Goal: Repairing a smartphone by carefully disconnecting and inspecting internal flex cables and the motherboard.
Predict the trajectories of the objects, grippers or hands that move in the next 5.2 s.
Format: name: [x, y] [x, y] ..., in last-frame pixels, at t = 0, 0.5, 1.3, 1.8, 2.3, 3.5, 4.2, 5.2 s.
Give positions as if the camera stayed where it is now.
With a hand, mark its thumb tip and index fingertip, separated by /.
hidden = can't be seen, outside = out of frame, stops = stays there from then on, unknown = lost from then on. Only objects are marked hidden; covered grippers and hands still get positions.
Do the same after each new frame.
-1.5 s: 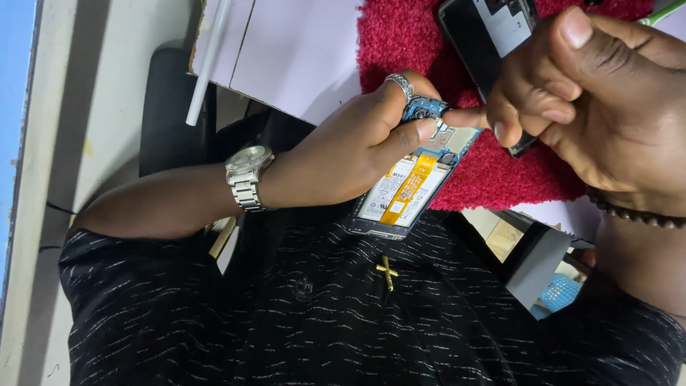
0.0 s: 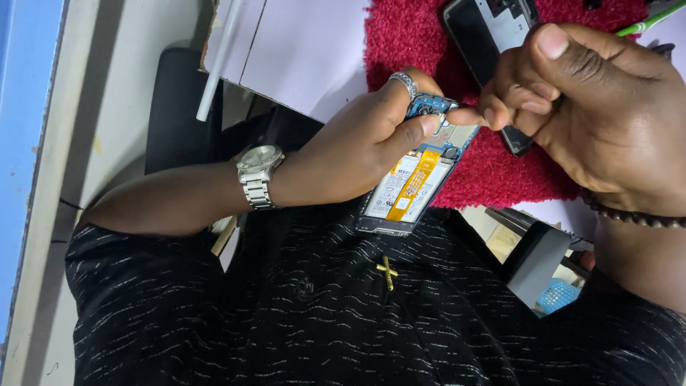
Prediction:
opened smartphone with exposed battery and motherboard: [416, 167] [419, 161] [405, 158] [403, 161] [402, 160] [419, 160] [416, 165] [422, 169]
tiny dark phone camera module: hidden hidden hidden hidden hidden hidden [515, 67] [498, 62]
left hand: [435, 123]/[430, 114] [434, 112]/[435, 99] [420, 123]/[424, 89] [419, 124]/[424, 84] [415, 120]/[425, 87] [424, 120]/[431, 88] [430, 134]/[448, 103] [431, 142]/[445, 111]
right hand: [544, 34]/[552, 105] [508, 88]/[507, 76] [431, 105]/[451, 95] [432, 104]/[442, 94] [434, 96]/[443, 99] [451, 152]/[455, 141] [522, 52]/[528, 46] [499, 66]/[537, 33]

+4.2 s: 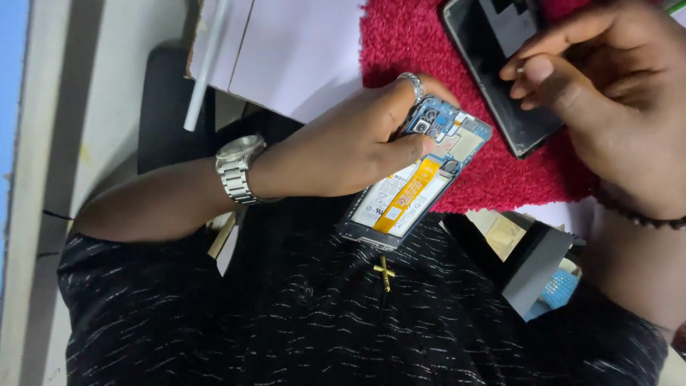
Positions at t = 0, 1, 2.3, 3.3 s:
tiny dark phone camera module: [520, 71] [502, 67] [468, 112] [441, 124]
left hand: [430, 142]/[449, 109] [430, 151]/[445, 117] [428, 133]/[472, 86] [427, 128]/[431, 118]
right hand: [527, 56]/[534, 50] [502, 70]/[545, 35] [477, 112]/[516, 78] [448, 136]/[470, 110]

